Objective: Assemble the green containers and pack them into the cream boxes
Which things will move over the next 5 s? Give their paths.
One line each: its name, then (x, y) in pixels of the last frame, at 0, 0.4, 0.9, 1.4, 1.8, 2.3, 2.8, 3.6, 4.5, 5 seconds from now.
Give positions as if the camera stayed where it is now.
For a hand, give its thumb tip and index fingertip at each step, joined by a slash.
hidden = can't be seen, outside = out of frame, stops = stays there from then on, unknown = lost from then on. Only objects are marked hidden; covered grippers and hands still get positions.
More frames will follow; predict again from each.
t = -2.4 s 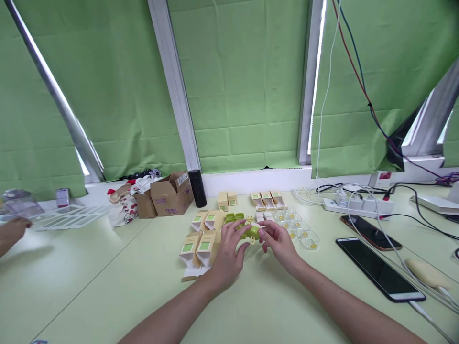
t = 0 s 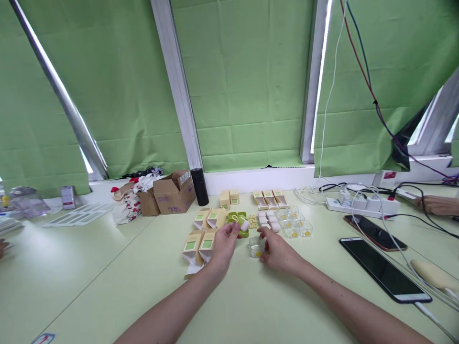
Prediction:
green lid with yellow loop and white insert: (240, 224) (239, 222) (241, 222) (241, 223) (243, 225) (246, 226) (247, 227) (249, 228) (252, 233) (253, 232)
clear container base with yellow piece: (256, 247) (260, 234) (264, 228) (260, 233) (257, 235) (256, 234) (255, 236) (255, 238) stops
left hand: (240, 222)/(243, 226) (240, 221)/(243, 226) (239, 221)/(243, 228) (241, 222)/(244, 228) (242, 223)/(244, 228) (246, 226)/(247, 229) (245, 226)/(246, 228) (251, 230)/(251, 232) (253, 233)/(250, 227) (252, 233)/(249, 225)
right hand: (265, 257)/(257, 235) (261, 239)/(257, 229) (269, 226)/(267, 223) (262, 232)/(264, 227) (261, 239)/(261, 226) (262, 241)/(261, 227) (261, 238)/(261, 230) (260, 239)/(260, 227) (255, 245)/(256, 227) (257, 242)/(258, 226)

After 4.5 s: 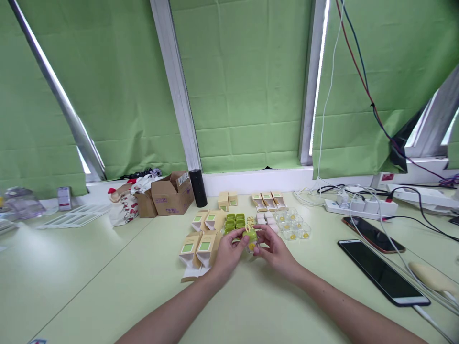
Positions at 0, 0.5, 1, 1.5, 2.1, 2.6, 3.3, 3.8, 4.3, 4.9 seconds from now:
green lid with yellow loop and white insert: (250, 235) (251, 234) (253, 232) (253, 231) (257, 228) (255, 229) (252, 231) (249, 237) (250, 239) (254, 248)
clear container base with yellow piece: (252, 245) (252, 243) (253, 241) (253, 238) (263, 230) (262, 229) (259, 233) (256, 237) (256, 240) (255, 256)
left hand: (251, 235)/(248, 229) (250, 235)/(247, 227) (256, 244)/(249, 228) (255, 243)/(248, 226) (255, 243)/(250, 230) (252, 240)/(247, 228) (254, 242)/(246, 224) (252, 248)/(250, 229) (251, 251)/(254, 232) (254, 259)/(258, 243)
right hand: (252, 248)/(254, 229) (254, 244)/(256, 229) (256, 241)/(256, 228) (258, 238)/(256, 226) (266, 231)/(263, 225) (267, 230)/(263, 220) (258, 240)/(265, 219) (257, 246)/(258, 223) (270, 230)/(270, 222) (269, 231)/(270, 225)

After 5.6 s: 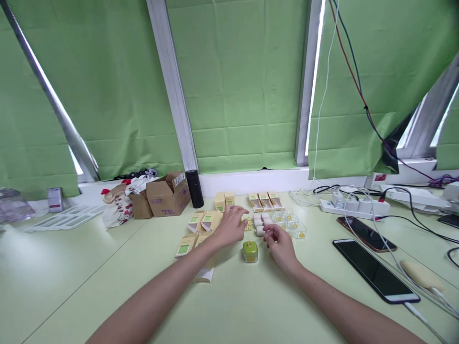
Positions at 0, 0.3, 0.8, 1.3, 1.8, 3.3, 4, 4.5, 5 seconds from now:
cream box with green label: (254, 201) (254, 201) (254, 200) (246, 183) (268, 206) (248, 239) (237, 219) (243, 226) (247, 227)
left hand: (246, 220)/(250, 215) (255, 212)/(256, 209) (261, 212)/(258, 207) (244, 204)/(248, 192) (246, 262)/(260, 241) (233, 238)/(243, 236) (237, 233)/(232, 217) (240, 226)/(230, 218) (238, 229)/(232, 219)
right hand: (263, 234)/(263, 232) (263, 233)/(263, 233) (263, 232)/(262, 232) (265, 224)/(265, 224) (266, 211)/(261, 214) (267, 234)/(260, 223) (265, 234)/(260, 222) (263, 240)/(256, 224) (261, 240)/(251, 230)

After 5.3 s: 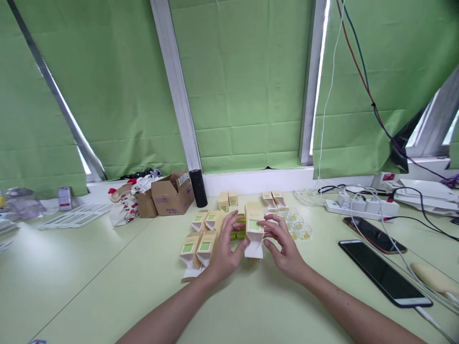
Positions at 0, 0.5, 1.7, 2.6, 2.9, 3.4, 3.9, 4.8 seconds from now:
left hand: (248, 239)/(243, 219) (250, 239)/(249, 225) (251, 237)/(249, 229) (252, 242)/(250, 227) (260, 260)/(252, 220) (256, 248)/(249, 223) (250, 241)/(246, 224) (250, 239)/(245, 225)

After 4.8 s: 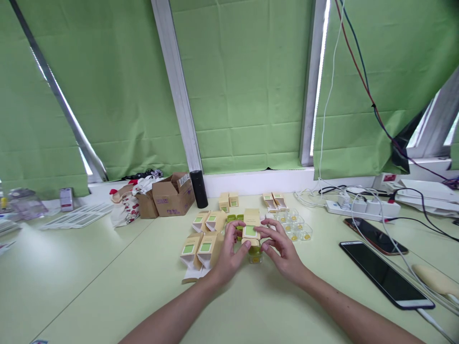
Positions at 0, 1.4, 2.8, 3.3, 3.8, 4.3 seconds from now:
green lid with yellow loop and white insert: (255, 251) (255, 251) (255, 251) (255, 251) (255, 251) (261, 242)
clear container base with yellow piece: (255, 259) (255, 259) (255, 259) (255, 259) (255, 259) (261, 251)
cream box with green label: (251, 228) (251, 227) (251, 226) (248, 217) (239, 221) (240, 226)
left hand: (250, 240)/(245, 226) (254, 243)/(249, 226) (251, 238)/(248, 228) (247, 238)/(241, 220) (241, 228)/(234, 218) (240, 234)/(234, 220)
right hand: (263, 243)/(255, 231) (262, 241)/(255, 229) (261, 240)/(254, 231) (257, 250)/(251, 230) (261, 254)/(247, 238) (268, 250)/(263, 243)

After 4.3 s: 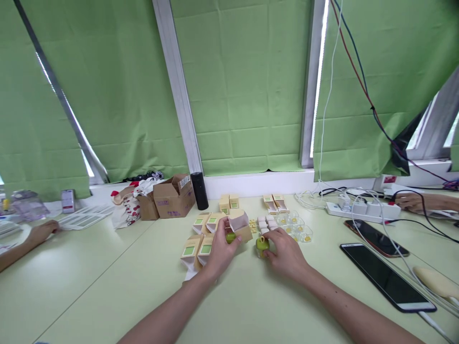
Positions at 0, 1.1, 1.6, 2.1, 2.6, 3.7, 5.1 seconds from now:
green lid with yellow loop and white insert: (262, 244) (267, 241) (267, 241) (268, 241) (271, 221) (262, 227) (258, 244)
clear container base with yellow piece: (262, 253) (267, 251) (268, 251) (269, 251) (268, 230) (261, 235) hidden
cream box with green label: (240, 227) (254, 249) (254, 248) (255, 249) (256, 251) (259, 254) (259, 255)
left hand: (241, 236)/(235, 221) (245, 237)/(246, 241) (244, 241)/(244, 228) (241, 250)/(245, 230) (242, 249)/(247, 230) stops
right hand: (269, 252)/(263, 245) (274, 250)/(268, 242) (273, 250)/(268, 242) (274, 251)/(267, 242) (273, 228)/(272, 222) (268, 234)/(263, 224) (264, 240)/(260, 245)

